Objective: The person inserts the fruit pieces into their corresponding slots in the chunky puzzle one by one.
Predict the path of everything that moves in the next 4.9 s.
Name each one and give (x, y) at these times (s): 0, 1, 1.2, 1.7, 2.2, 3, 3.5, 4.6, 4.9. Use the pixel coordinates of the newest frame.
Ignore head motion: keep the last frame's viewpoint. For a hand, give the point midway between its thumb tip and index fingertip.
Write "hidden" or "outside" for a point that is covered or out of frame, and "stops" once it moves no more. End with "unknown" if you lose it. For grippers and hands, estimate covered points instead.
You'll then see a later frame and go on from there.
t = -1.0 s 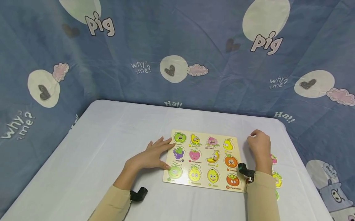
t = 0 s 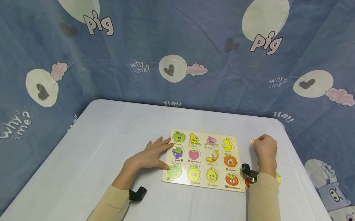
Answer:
yellow pear puzzle piece: (255, 141) (251, 141) (249, 141) (245, 141) (238, 141) (231, 142) (229, 142) stops
right hand: (252, 142) (248, 142) (245, 142) (240, 141) (234, 140) (226, 141) (224, 142) stops

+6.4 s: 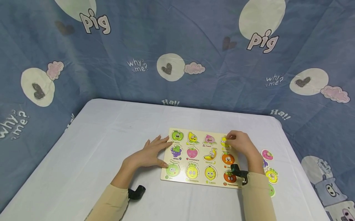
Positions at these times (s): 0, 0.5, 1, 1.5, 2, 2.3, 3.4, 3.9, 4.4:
right hand: (220, 140) (229, 137) (240, 140) (249, 143) (253, 148) (258, 148) (262, 154) (261, 153) (257, 151)

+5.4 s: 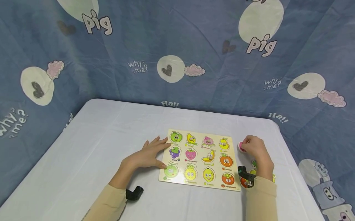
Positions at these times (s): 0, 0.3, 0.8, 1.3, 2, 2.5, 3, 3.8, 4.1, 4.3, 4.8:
pink strawberry puzzle piece: (243, 147) (238, 146) (233, 145) (230, 144) (222, 144) (218, 144) (212, 146) (202, 150) (199, 150) (197, 152) (192, 152)
right hand: (237, 146) (232, 146) (226, 145) (223, 143) (216, 143) (213, 144) (207, 145) (198, 149) (194, 151) (192, 151) (187, 153)

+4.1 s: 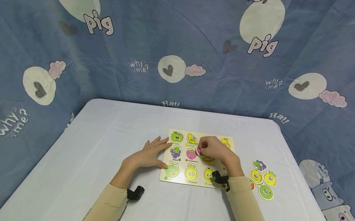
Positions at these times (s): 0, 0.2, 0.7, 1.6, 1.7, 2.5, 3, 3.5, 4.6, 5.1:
pink strawberry puzzle piece: (200, 150) (197, 152) (193, 152) stops
right hand: (195, 151) (193, 151) (188, 153) (185, 153) (185, 153) (187, 151) (195, 150) (203, 149) (229, 150) (237, 151)

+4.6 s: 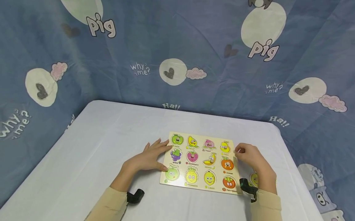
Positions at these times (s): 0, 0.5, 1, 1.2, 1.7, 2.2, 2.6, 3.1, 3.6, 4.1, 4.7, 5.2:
purple grape puzzle piece: (260, 169) (260, 169) (260, 169) (260, 169) (261, 169) (261, 169) (256, 165) (251, 163) (246, 161) (238, 158) (231, 158) (227, 158)
right hand: (229, 153) (238, 154) (245, 158) (248, 160) (252, 165) (254, 167) (251, 164) (246, 162) (241, 161) (232, 159) (226, 157) (221, 156)

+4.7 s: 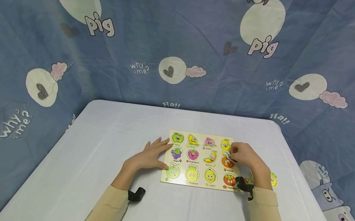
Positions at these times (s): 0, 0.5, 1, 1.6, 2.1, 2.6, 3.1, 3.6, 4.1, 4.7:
purple grape puzzle piece: (231, 156) (227, 156) (222, 155) (213, 154) (207, 153) (202, 153) (195, 153) (189, 152) (184, 153) (178, 153)
right hand: (226, 155) (221, 154) (217, 153) (208, 152) (201, 152) (196, 152) (191, 152) (183, 152) (179, 152) (172, 152)

